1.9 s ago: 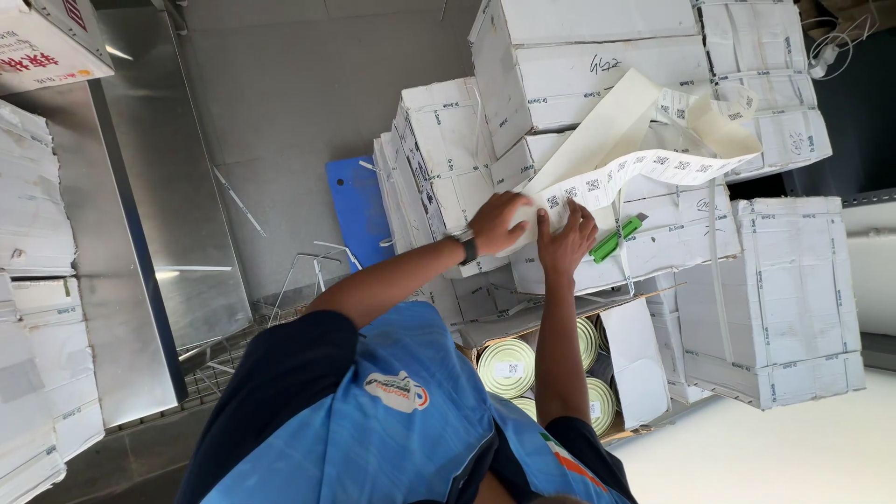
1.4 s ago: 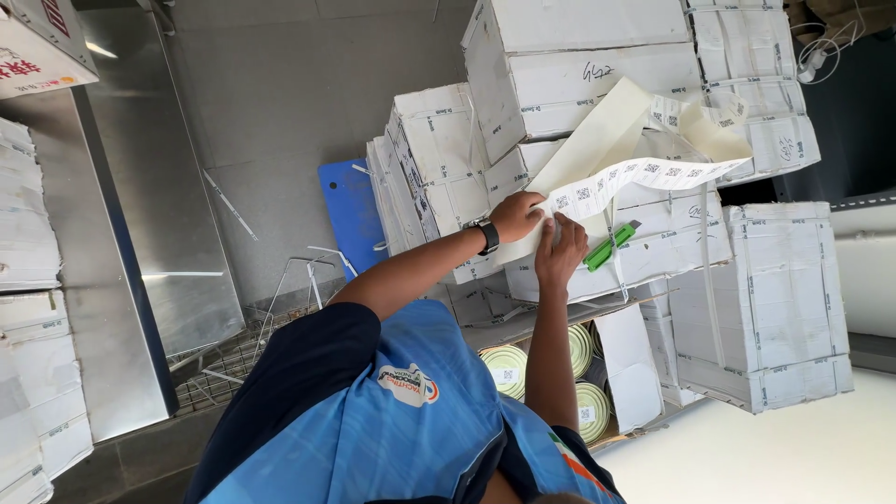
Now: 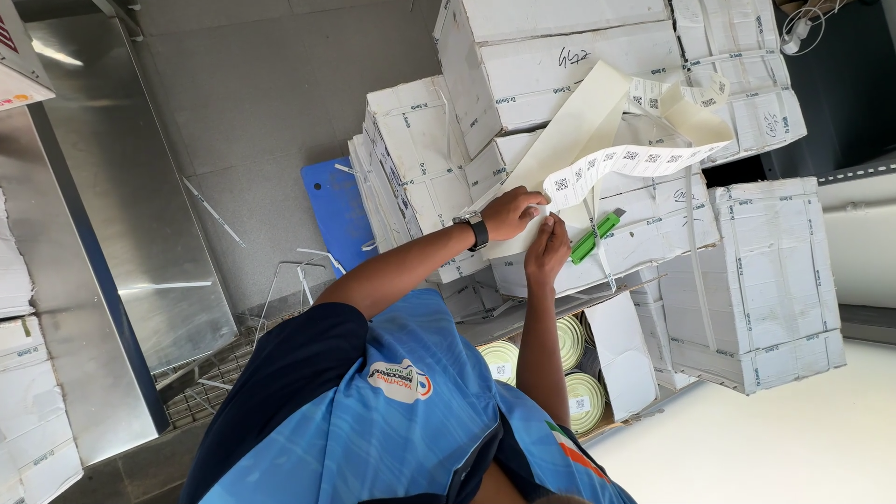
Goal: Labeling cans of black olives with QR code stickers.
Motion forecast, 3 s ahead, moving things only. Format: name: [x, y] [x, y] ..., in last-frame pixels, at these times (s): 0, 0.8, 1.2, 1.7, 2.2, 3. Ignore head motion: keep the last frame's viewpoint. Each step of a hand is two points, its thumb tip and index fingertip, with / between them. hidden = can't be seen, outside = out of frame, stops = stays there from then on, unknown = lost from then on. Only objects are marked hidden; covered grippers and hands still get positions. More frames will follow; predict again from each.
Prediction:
long strip of QR code stickers: [605, 161] [603, 159] [596, 168] [592, 176] [592, 176] hidden
white QR code sticker: [563, 190] [562, 193] [578, 224] [548, 270] [517, 318] [524, 336]
left hand: [535, 211]/[544, 204] [530, 212]/[542, 199] [516, 210]/[523, 195] [529, 258]/[519, 258] [497, 307]/[501, 296] [492, 346]/[498, 318]
right hand: [550, 219]/[548, 213] [552, 219]/[549, 219] [581, 225]/[577, 225] [572, 292]/[567, 291] [510, 324]/[524, 321] [520, 337]/[517, 338]

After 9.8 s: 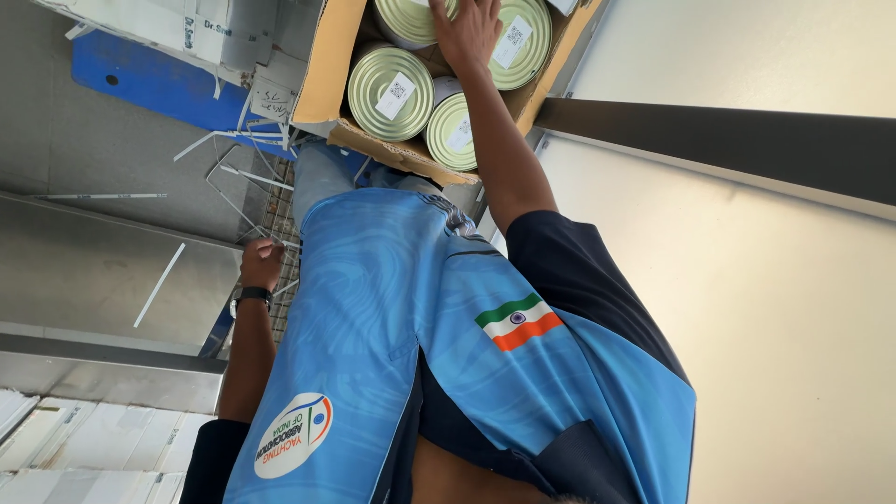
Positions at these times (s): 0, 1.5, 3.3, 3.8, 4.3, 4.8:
white QR code sticker: [424, 3] [394, 64] stops
white and brown cardboard box flap: [564, 6] hidden hidden hidden hidden outside
left hand: [283, 245]/[270, 239] [282, 244]/[268, 240] [274, 245]/[264, 239] [250, 223]/[239, 214] [267, 277]/[254, 273] [255, 241]/[245, 231]

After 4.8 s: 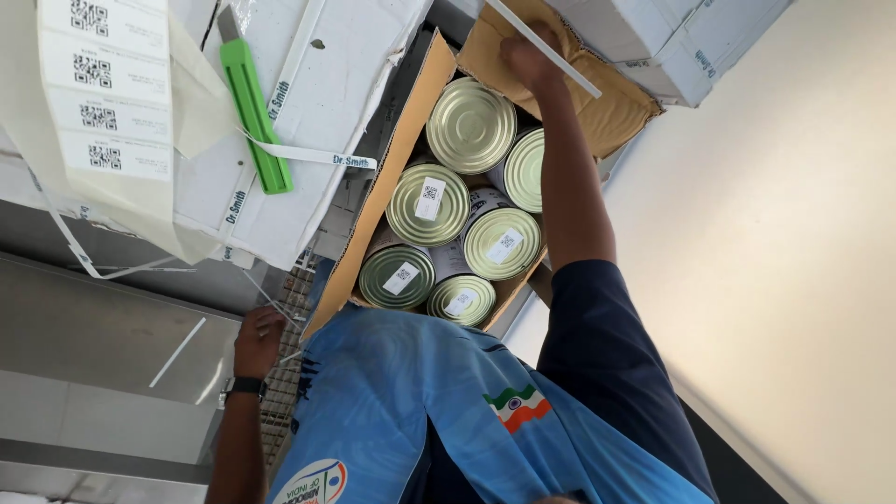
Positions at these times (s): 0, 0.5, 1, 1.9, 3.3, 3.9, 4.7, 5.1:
white and brown cardboard box flap: [560, 77] [576, 80] [535, 69] [628, 55] [560, 59] [561, 70] [554, 68] [530, 31]
left hand: [284, 319]/[275, 309] [273, 353]/[260, 348] [281, 357]/[268, 355] [278, 335]/[267, 323] [292, 340]/[277, 337] [291, 339]/[279, 337] [298, 342]/[284, 337] [303, 334]/[291, 331]
right hand: [512, 41]/[519, 44] [572, 42]/[581, 54] [563, 75]/[569, 77] [598, 26]/[601, 35] [556, 56]/[567, 70] [528, 44]/[545, 65] [513, 35]/[529, 44] [505, 68]/[521, 80]

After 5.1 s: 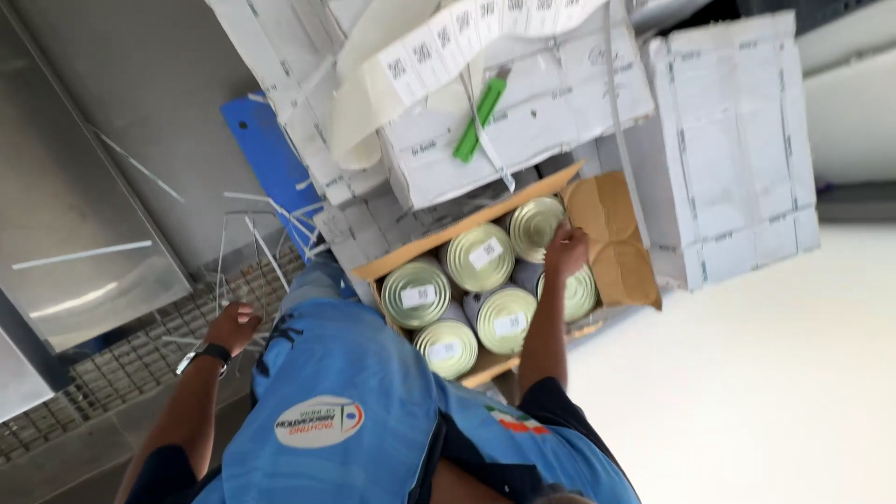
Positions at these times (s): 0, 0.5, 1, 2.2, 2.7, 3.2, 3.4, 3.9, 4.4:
long strip of QR code stickers: [459, 28] [459, 28] hidden [440, 17] [438, 32] [384, 73] [319, 88] stops
white QR code sticker: [402, 77] hidden hidden [401, 92] [414, 131] [472, 178] [469, 209] [430, 226] [442, 208]
left hand: [264, 316]/[253, 307] [316, 191]/[307, 179] unknown
right hand: [558, 221]/[562, 235] [414, 294]/[426, 310] [452, 312]/[449, 336] [413, 114]/[416, 110] [438, 142]/[431, 145] [497, 204]/[490, 204] [493, 232]/[489, 232] [445, 245]/[472, 253] [461, 227]/[462, 224]

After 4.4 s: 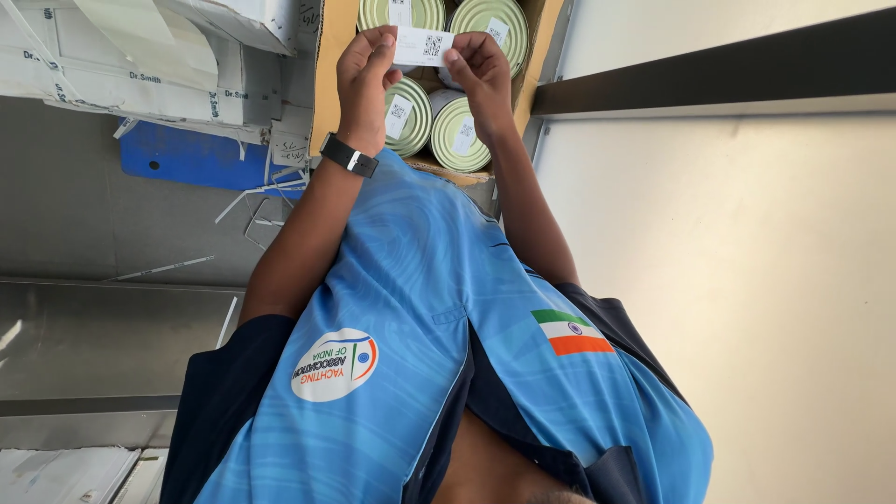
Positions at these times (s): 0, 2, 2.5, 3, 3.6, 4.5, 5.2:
long strip of QR code stickers: [154, 35] [154, 35] [154, 35] [154, 35] [154, 35] [154, 35] outside
white QR code sticker: [423, 46] hidden hidden outside outside outside outside
left hand: [385, 40]/[397, 34] [366, 136]/[357, 131] [370, 140]/[359, 135] [368, 142]/[356, 136] [363, 161]/[346, 151] [325, 208]/[320, 208] outside

